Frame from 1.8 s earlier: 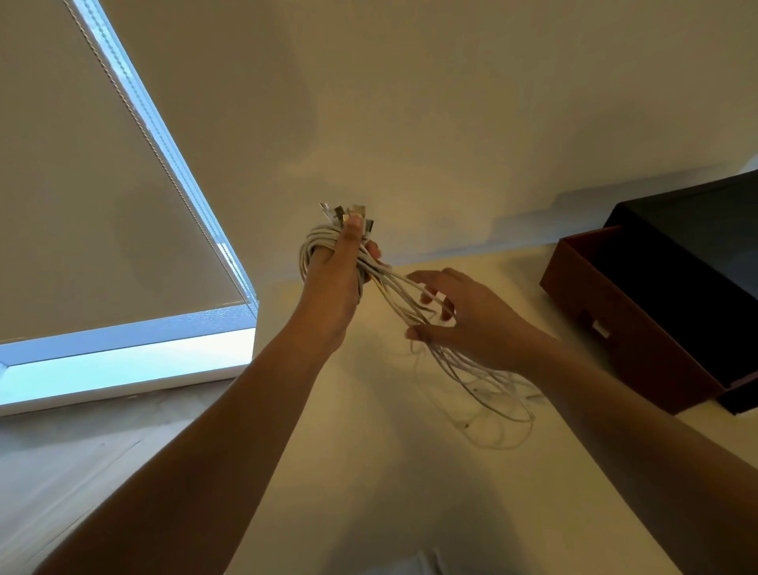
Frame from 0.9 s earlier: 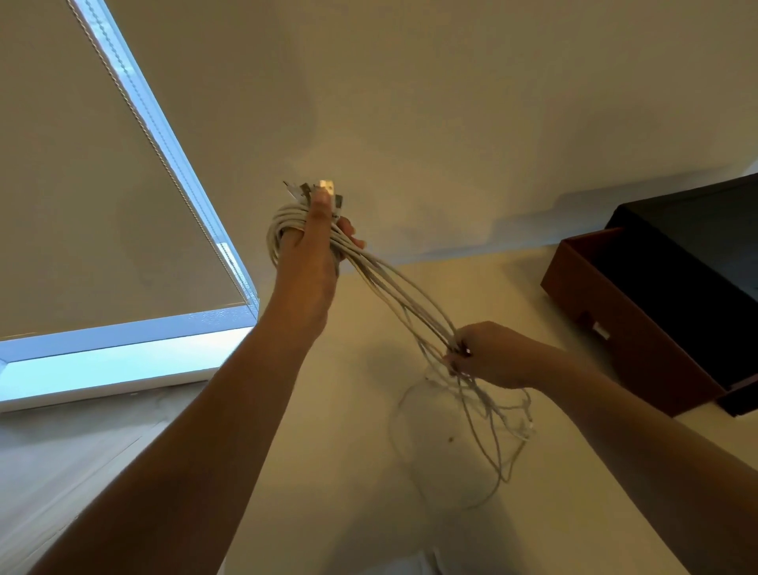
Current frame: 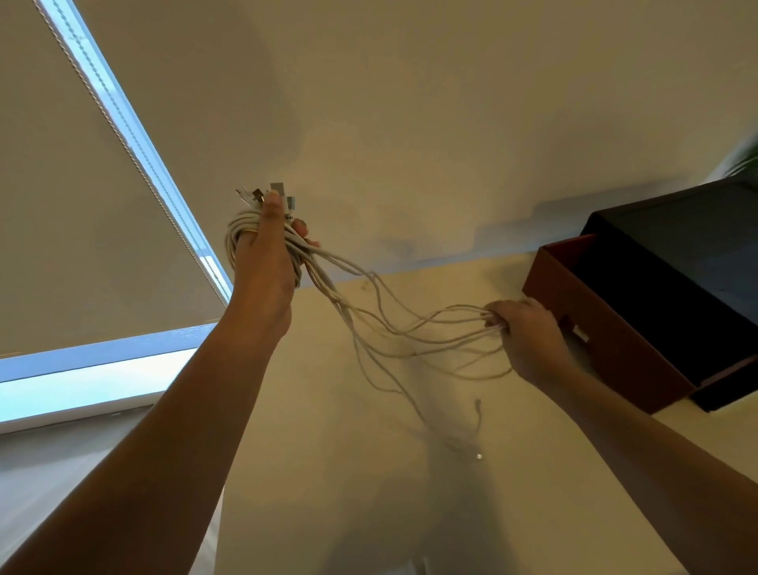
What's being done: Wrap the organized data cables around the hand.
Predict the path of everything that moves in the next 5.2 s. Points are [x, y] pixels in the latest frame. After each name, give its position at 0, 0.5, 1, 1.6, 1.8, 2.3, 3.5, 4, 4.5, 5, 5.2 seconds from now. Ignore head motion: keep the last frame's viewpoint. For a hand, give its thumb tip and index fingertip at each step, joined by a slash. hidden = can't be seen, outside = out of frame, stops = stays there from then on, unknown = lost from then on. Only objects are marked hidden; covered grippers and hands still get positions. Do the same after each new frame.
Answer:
bundle of white data cables: [302, 253] [330, 265] [339, 275] [317, 270] [305, 256] [301, 258] [329, 290] [346, 334] [373, 346] [361, 324] [362, 318]
left hand: [272, 188]/[292, 203] [304, 206]/[323, 221] [315, 219]/[340, 239] [283, 206]/[305, 216] [269, 195]/[290, 203] [260, 196]/[282, 205] [326, 242]/[340, 249] [368, 289]/[393, 292] [396, 293]/[425, 333] [374, 272]/[400, 269] [372, 261]/[395, 260]
right hand: [502, 321]/[484, 316] [422, 350]/[418, 294] [340, 306]/[348, 331] [386, 359]/[392, 380] [407, 369]/[415, 393] [460, 397]/[455, 415] [362, 304]/[375, 357] [403, 269]/[374, 279] [419, 250]/[354, 311] [405, 309]/[371, 359] [379, 323]/[349, 352]

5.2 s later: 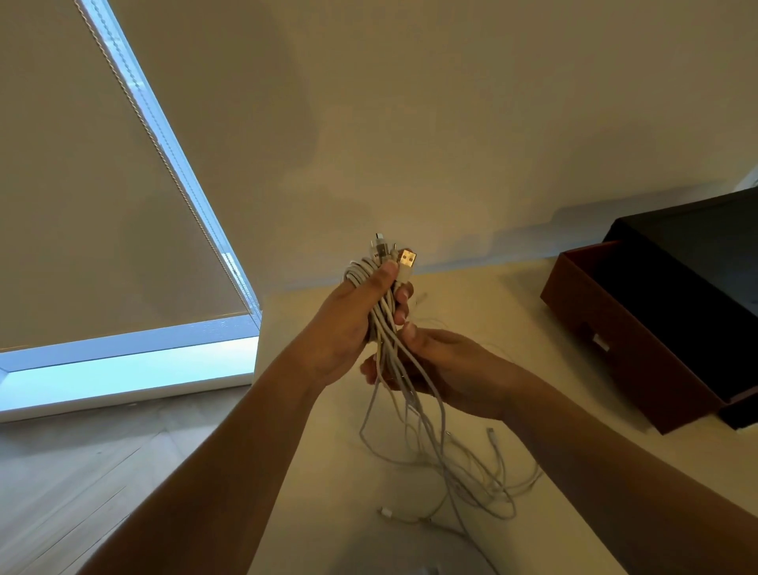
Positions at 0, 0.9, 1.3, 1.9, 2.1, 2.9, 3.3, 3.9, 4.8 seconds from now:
bundle of white data cables: [383, 320] [386, 301] [369, 295] [359, 297] [361, 298] [366, 299] [369, 301] [362, 295] [361, 323]
left hand: [395, 263]/[417, 263] [385, 247]/[403, 257] [364, 232]/[390, 233] [348, 233]/[380, 232] [350, 234]/[383, 232] [357, 239]/[387, 238] [361, 240]/[388, 240] [343, 227]/[361, 229] [356, 226]/[392, 248]
right hand: [400, 325]/[368, 353] [366, 349]/[382, 347] [371, 354]/[383, 399] [379, 356]/[370, 375] [383, 357]/[371, 359] [382, 355]/[380, 364] [374, 367]/[372, 370] [374, 367]/[385, 384] [376, 378]/[406, 399]

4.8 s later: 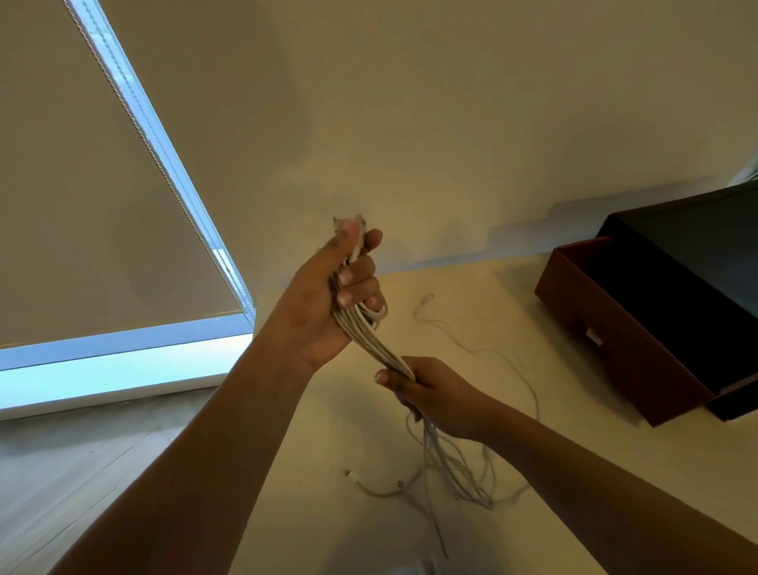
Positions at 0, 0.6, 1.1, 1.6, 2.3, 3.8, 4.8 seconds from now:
bundle of white data cables: [355, 318] [363, 351] [403, 362] [386, 334] [382, 342] [359, 307] [372, 315]
left hand: [350, 220]/[386, 242] [381, 309]/[394, 347] [445, 423]/[402, 416] [420, 367]/[404, 360] [403, 300]/[409, 352] [372, 273]/[377, 280] [386, 284]/[390, 287]
right hand: [371, 373]/[401, 394] [402, 375]/[422, 383] [407, 332]/[436, 328] [401, 326]/[380, 306] [402, 322]/[380, 292] [390, 367]/[388, 375] [379, 336]/[385, 325]

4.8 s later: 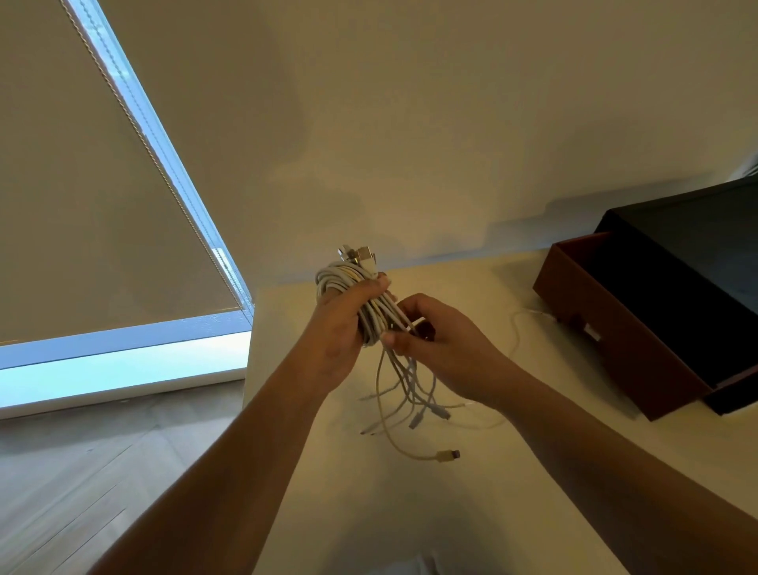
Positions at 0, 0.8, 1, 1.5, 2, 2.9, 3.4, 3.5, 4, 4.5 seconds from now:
bundle of white data cables: [372, 311] [373, 313] [366, 306] [339, 289] [338, 291] [351, 301] [356, 306] [357, 309] [361, 306] [376, 315]
left hand: [385, 279]/[389, 282] [385, 283]/[388, 292] [376, 275]/[377, 283] [343, 245]/[338, 250] [341, 250]/[337, 256] [359, 263]/[363, 268] [368, 262]/[373, 268] [357, 249]/[370, 265] [392, 305]/[390, 313] [423, 353]/[420, 340]
right hand: [379, 332]/[384, 321] [398, 336]/[398, 343] [404, 339]/[400, 346] [424, 393]/[419, 390] [433, 386]/[420, 378] [411, 368]/[411, 332] [370, 347]/[382, 366] [369, 350]/[385, 372] [410, 291]/[404, 281] [387, 312]/[384, 304]

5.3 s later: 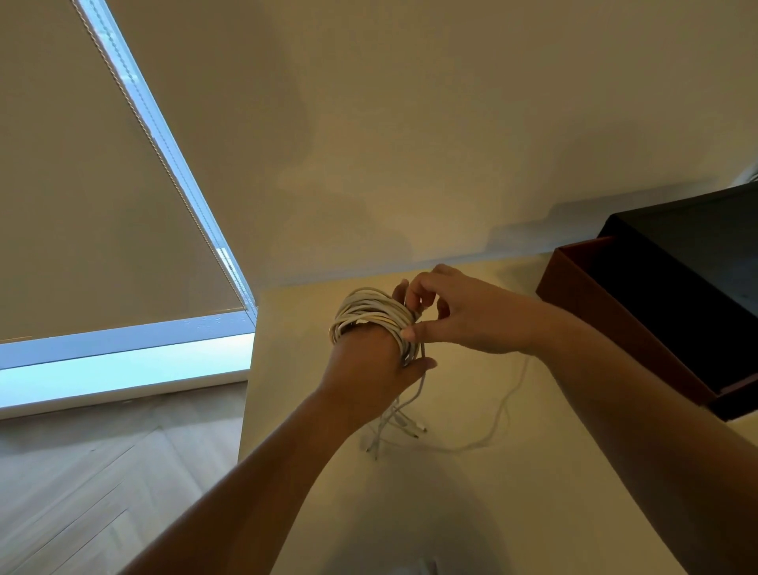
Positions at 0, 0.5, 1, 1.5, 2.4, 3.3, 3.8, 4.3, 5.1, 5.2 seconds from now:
bundle of white data cables: [388, 320] [396, 324] [390, 320] [375, 317] [381, 312] [382, 318] [383, 321] [386, 337] [398, 347] [395, 343]
left hand: [437, 349]/[415, 297] [456, 358]/[443, 329] [442, 302]/[421, 274] [392, 304]/[370, 263] [416, 337]/[411, 277] [419, 325]/[420, 332] [383, 278]/[396, 259] [389, 297]/[415, 293] [423, 319]/[429, 331] [422, 326]/[424, 328]
right hand: [399, 332]/[406, 313] [407, 325]/[425, 324] [410, 339]/[414, 336] [415, 338]/[415, 333] [441, 277]/[429, 272] [397, 302]/[371, 258] [358, 379]/[376, 324] [403, 303]/[408, 324] [411, 299]/[412, 299] [414, 296]/[416, 297]

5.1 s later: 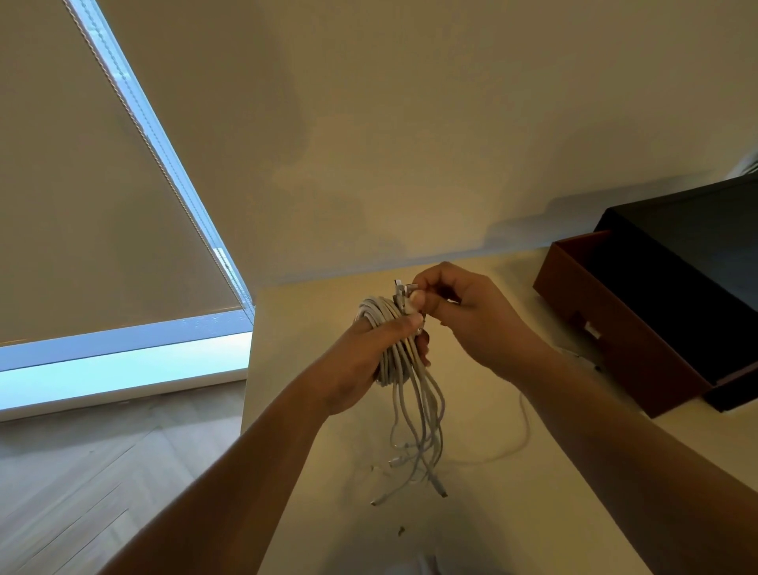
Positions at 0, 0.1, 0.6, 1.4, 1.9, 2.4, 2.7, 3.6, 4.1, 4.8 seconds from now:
bundle of white data cables: [397, 344] [394, 340] [376, 329] [364, 309] [347, 297] [342, 305] [356, 325] [390, 342] [396, 351] [394, 339]
left hand: [421, 315]/[427, 327] [420, 322]/[423, 324] [381, 287]/[389, 281] [374, 274]/[378, 266] [352, 253]/[358, 250] [341, 248]/[334, 268] [365, 263]/[353, 282] [391, 324]/[387, 334] [395, 325]/[383, 343] [393, 307]/[385, 310]
right hand: [409, 296]/[410, 295] [412, 292]/[414, 293] [364, 384]/[373, 361] [380, 334]/[391, 338] [384, 335]/[399, 356] [378, 358]/[387, 383] [409, 315]/[385, 373] [397, 320]/[393, 336] [398, 350]/[396, 353] [384, 359]/[390, 361]

